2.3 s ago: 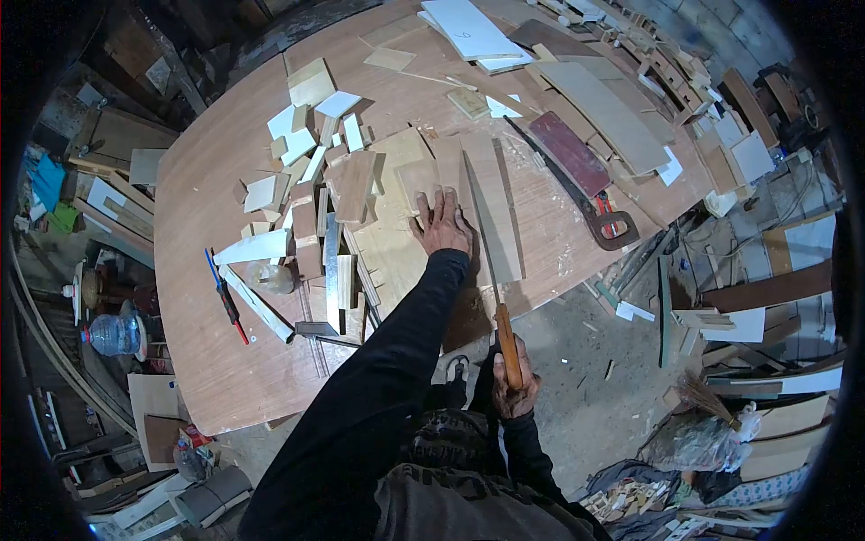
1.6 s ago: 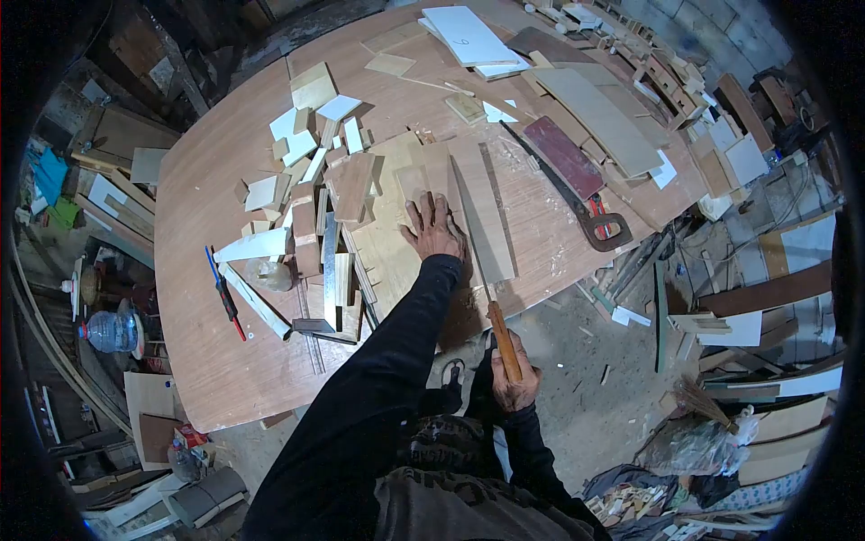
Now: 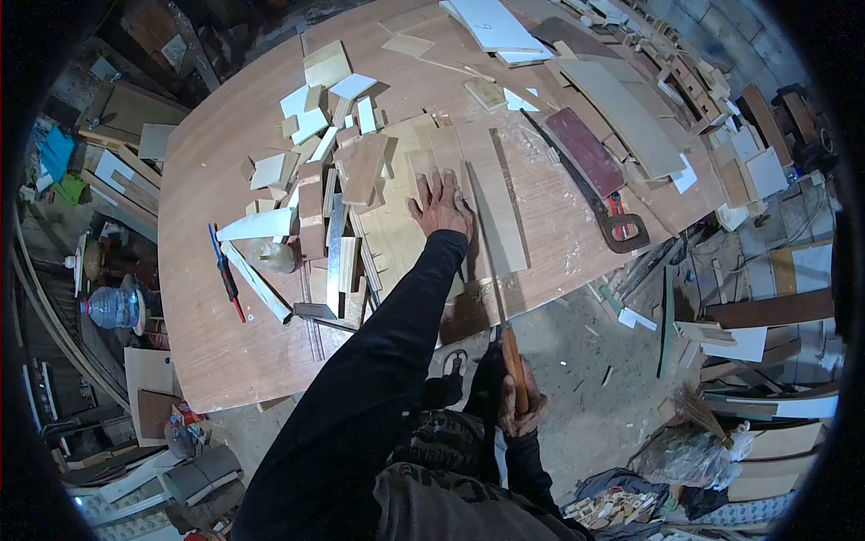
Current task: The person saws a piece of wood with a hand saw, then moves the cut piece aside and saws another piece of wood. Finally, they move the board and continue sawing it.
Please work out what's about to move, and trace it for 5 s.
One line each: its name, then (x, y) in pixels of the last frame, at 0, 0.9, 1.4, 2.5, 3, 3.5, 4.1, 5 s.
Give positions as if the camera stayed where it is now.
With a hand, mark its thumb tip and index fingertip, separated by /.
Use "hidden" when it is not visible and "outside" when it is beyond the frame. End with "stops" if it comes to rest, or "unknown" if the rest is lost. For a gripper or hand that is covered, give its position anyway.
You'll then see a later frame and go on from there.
hand saw with wooden handle: (499, 295) (516, 305) (494, 240) (504, 318) (495, 217) (479, 178) (469, 163) (499, 290)
right hand: (510, 375)/(518, 355) (527, 393)/(537, 370) (511, 311)/(518, 292) (525, 403)/(524, 385) (516, 284)/(524, 266) (498, 237)/(503, 221) (485, 213)/(492, 203) (513, 380)/(524, 358)

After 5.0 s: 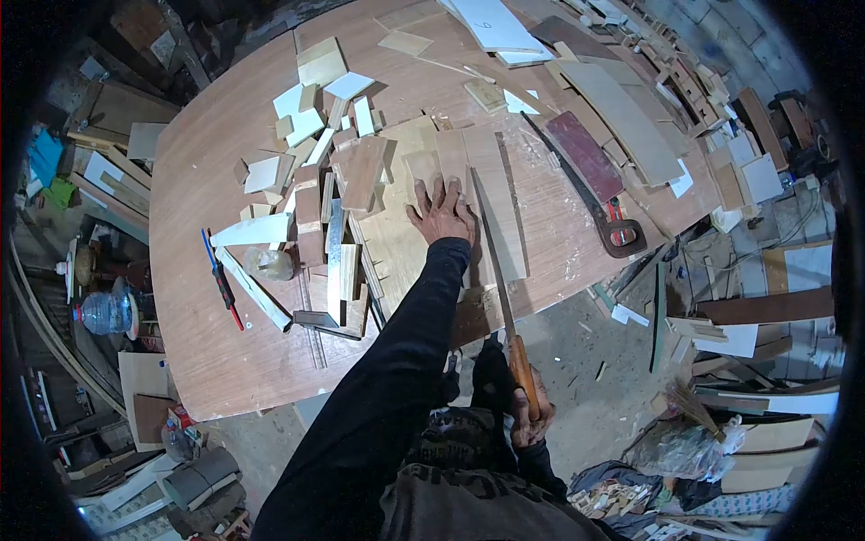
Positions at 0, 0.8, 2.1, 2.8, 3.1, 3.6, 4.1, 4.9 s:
hand saw with wooden handle: (504, 300) (530, 315) (486, 190) (503, 289) (506, 296) (506, 295) (505, 299) (512, 304)
right hand: (518, 388)/(528, 365) (538, 406)/(551, 382) (505, 252)/(512, 235) (516, 377)/(526, 355) (526, 385)/(536, 365) (523, 382)/(534, 358) (512, 390)/(523, 368) (519, 400)/(540, 366)

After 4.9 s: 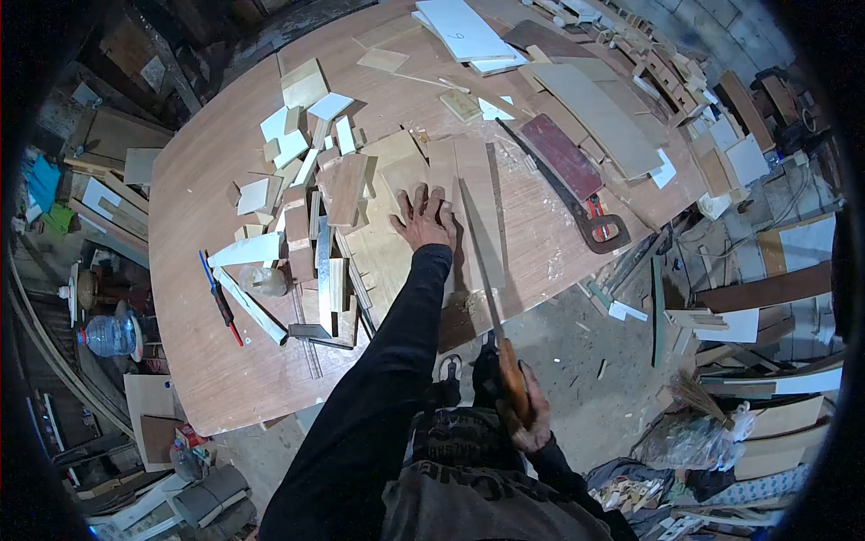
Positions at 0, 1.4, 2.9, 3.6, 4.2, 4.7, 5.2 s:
hand saw with wooden handle: (492, 306) (556, 280) (462, 226) (454, 223) (472, 288) (480, 305) (486, 302)
thin rectangular plywood board: (468, 214) (429, 207) (437, 209) (438, 208) (443, 208) stops
left hand: (443, 211)/(440, 194) (417, 232)/(410, 222) (434, 227)/(412, 208) (431, 211)/(424, 183) (426, 213)/(423, 187) stops
right hand: (505, 399)/(523, 365) (554, 364)/(571, 336) (483, 301)/(495, 268) (473, 301)/(482, 260) (494, 377)/(500, 341) (496, 390)/(512, 358) (509, 390)/(522, 360)

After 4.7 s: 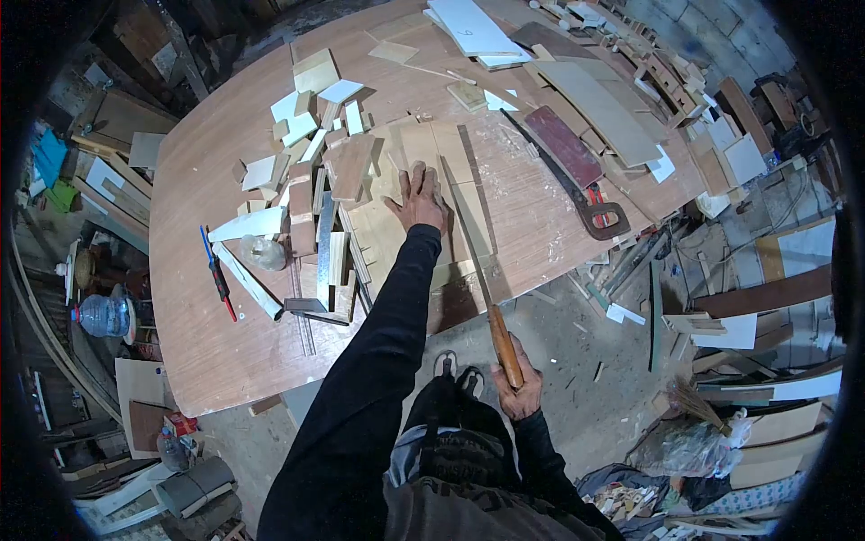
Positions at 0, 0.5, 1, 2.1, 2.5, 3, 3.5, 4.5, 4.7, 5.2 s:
hand saw with wooden handle: (481, 276) (488, 270) (491, 271) (506, 259) (505, 260) (493, 247) (490, 270) (484, 231) (483, 230) (485, 223)
right hand: (495, 365)/(513, 332) (511, 362)/(524, 331) (514, 360)/(525, 328) (529, 347)/(542, 314) (529, 351)/(546, 315) (524, 344)/(541, 299) (507, 359)/(521, 326) (501, 316)/(516, 281) (501, 309)/(514, 283) (512, 296)/(523, 270)

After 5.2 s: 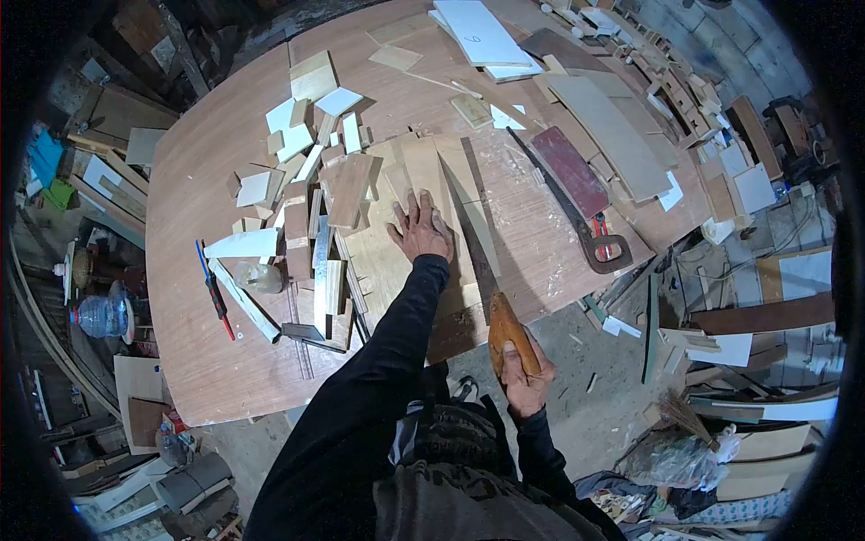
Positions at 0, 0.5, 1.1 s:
hand saw with wooden handle: (485, 270) (511, 297) (469, 225)
left hand: (435, 215)/(425, 192) (432, 215)/(423, 189) (433, 196)/(420, 174)
right hand: (507, 346)/(520, 321) (533, 392)/(536, 369) (487, 300)/(499, 275)

